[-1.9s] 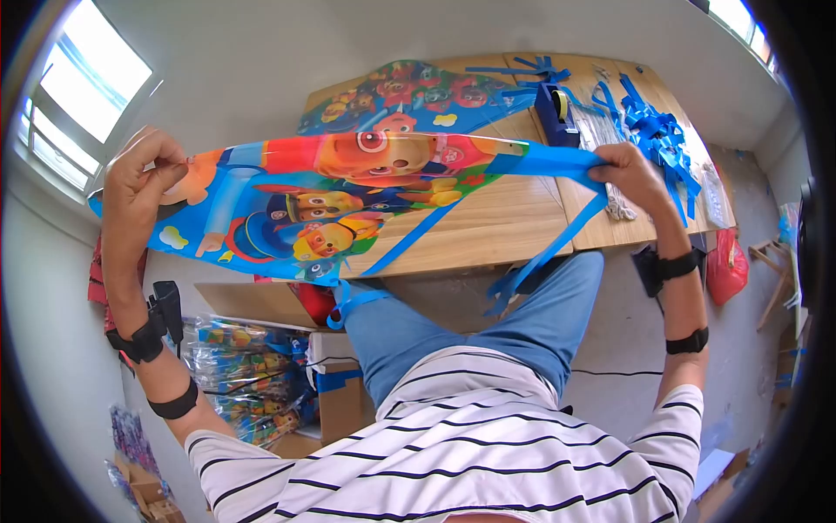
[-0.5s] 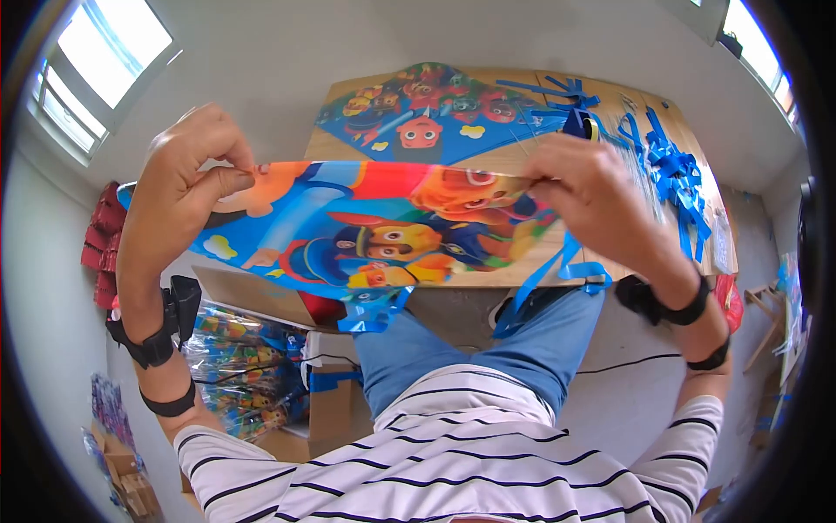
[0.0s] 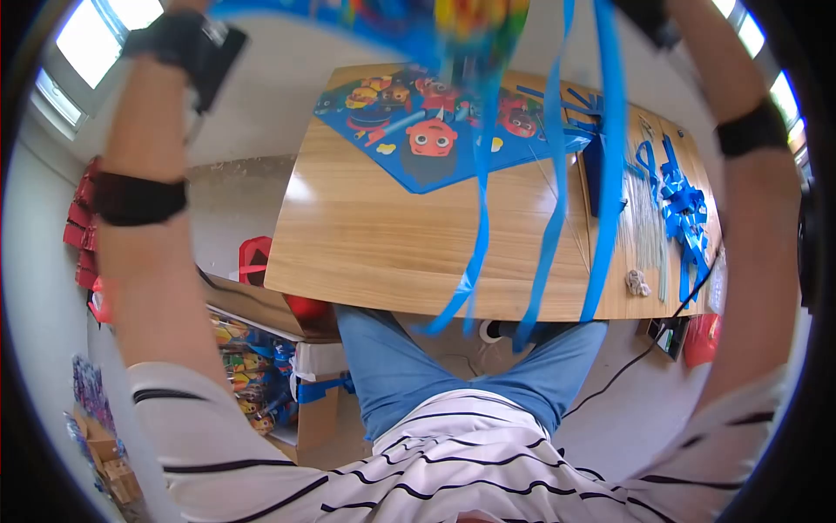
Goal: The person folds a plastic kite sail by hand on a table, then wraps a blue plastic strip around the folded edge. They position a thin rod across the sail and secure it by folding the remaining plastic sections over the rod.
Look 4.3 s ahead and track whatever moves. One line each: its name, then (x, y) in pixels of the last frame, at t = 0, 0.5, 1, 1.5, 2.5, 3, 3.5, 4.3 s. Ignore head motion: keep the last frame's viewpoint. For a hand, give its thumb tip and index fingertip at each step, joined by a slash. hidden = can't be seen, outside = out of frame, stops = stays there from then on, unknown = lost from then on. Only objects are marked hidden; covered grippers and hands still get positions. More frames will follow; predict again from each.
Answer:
cartoon-printed plastic kite sail: (413, 122) (410, 46) (429, 175) (425, 182) (428, 178) (430, 181) (445, 201) (442, 215)
long blue plastic tail strip: (590, 278) (584, 226) (568, 249) (578, 250) (679, 158) (645, 138) (636, 240) (633, 243)

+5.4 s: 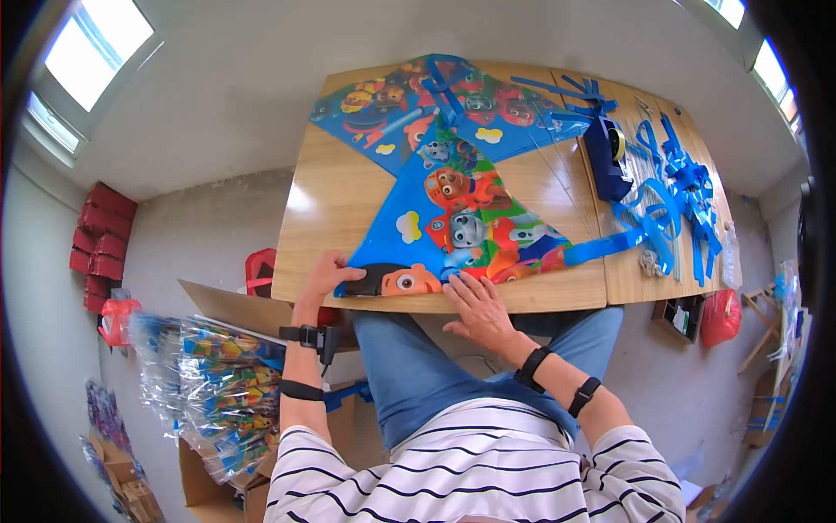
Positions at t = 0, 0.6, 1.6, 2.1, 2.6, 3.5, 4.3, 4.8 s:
left hand: (360, 273)/(350, 269) (349, 280)/(347, 277) (343, 291)/(342, 283) (338, 298)/(338, 283) (339, 299)/(336, 292) (464, 125)/(449, 119) (437, 135)/(420, 128) (438, 123)/(430, 120)
right hand: (447, 328)/(447, 285) (446, 326)/(443, 284) (427, 327)/(416, 282) (426, 326)/(417, 283) (429, 328)/(420, 285) (435, 310)/(423, 281) stops

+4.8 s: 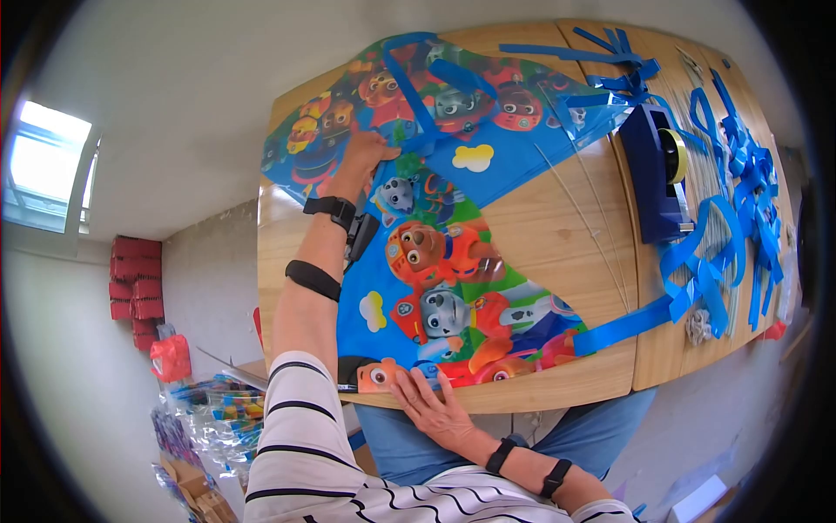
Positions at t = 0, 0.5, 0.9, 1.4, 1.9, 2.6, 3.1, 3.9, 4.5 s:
cartoon-printed plastic kite sail: (438, 290) (438, 291) (437, 290) (438, 290) (436, 290) (432, 294) (423, 316) (414, 332) (437, 314)
left hand: (399, 148)/(387, 147) (400, 152)/(387, 146) (403, 141)/(391, 137) (405, 133)/(397, 129) (400, 137)/(395, 134) (381, 146)/(378, 142) (389, 388)/(366, 361) (358, 393)/(324, 362) (421, 400)/(401, 360)

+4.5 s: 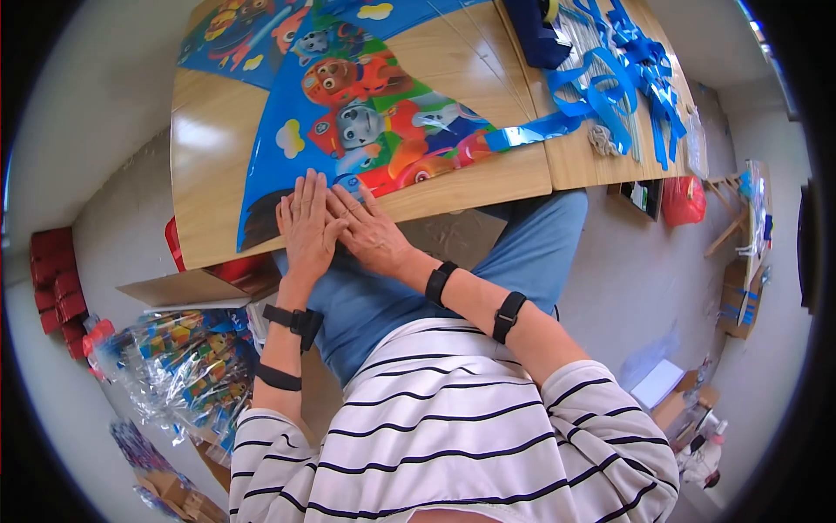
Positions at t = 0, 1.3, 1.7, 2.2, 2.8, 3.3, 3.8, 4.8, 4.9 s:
right hand: (346, 238)/(322, 204) (417, 218)/(446, 162) (426, 212)/(458, 160) (447, 199)/(475, 157) (518, 154)/(515, 154) (506, 148)/(505, 150) (510, 157)/(519, 149) (421, 213)/(461, 163) (425, 210)/(467, 163)

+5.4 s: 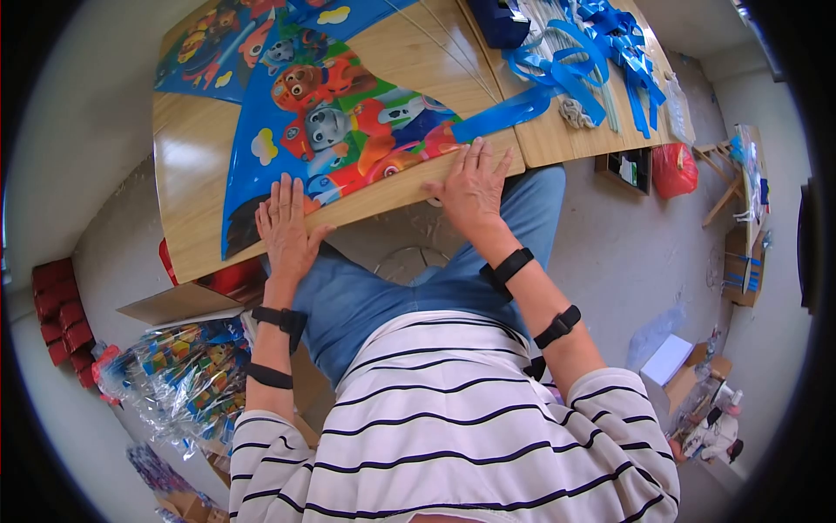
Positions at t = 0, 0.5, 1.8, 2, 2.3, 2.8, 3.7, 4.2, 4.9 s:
long blue plastic tail strip: (556, 78) (556, 78) (556, 78) (556, 78) (556, 78) (554, 73) (551, 70) (564, 64) (554, 79)
right hand: (427, 182)/(469, 143) (362, 224)/(371, 170) (406, 201)/(423, 151) (433, 190)/(457, 143) (515, 134)/(539, 126) (535, 90)/(547, 96) (548, 68)/(549, 68) (586, 48)/(580, 51) (541, 84)/(546, 96)

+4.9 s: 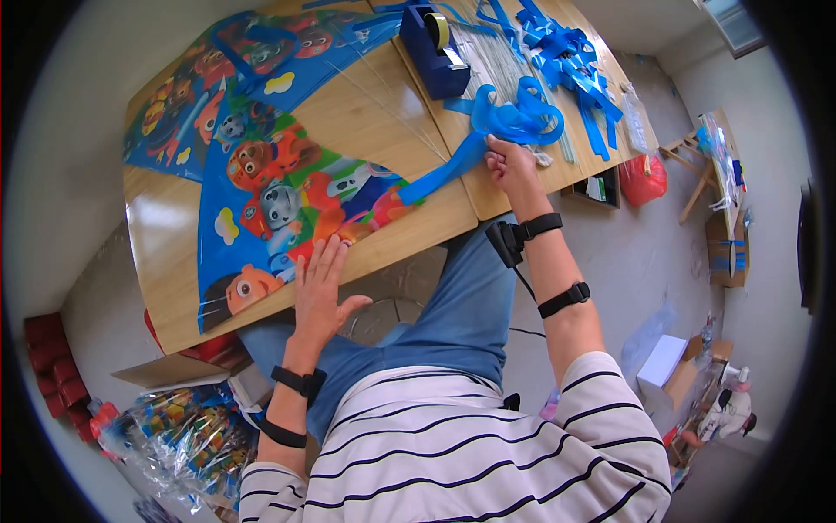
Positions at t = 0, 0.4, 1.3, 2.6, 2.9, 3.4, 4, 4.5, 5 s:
long blue plastic tail strip: (499, 124) (492, 125) (486, 118) (222, 161) (207, 286) (207, 303) stops
right hand: (486, 131)/(493, 143) (461, 145)/(479, 153) (470, 103)/(461, 98) (191, 276)/(196, 264) (225, 327)/(225, 322) (397, 204)/(383, 175) (378, 214)/(371, 199) (377, 207)/(367, 190) (367, 206)/(365, 205)

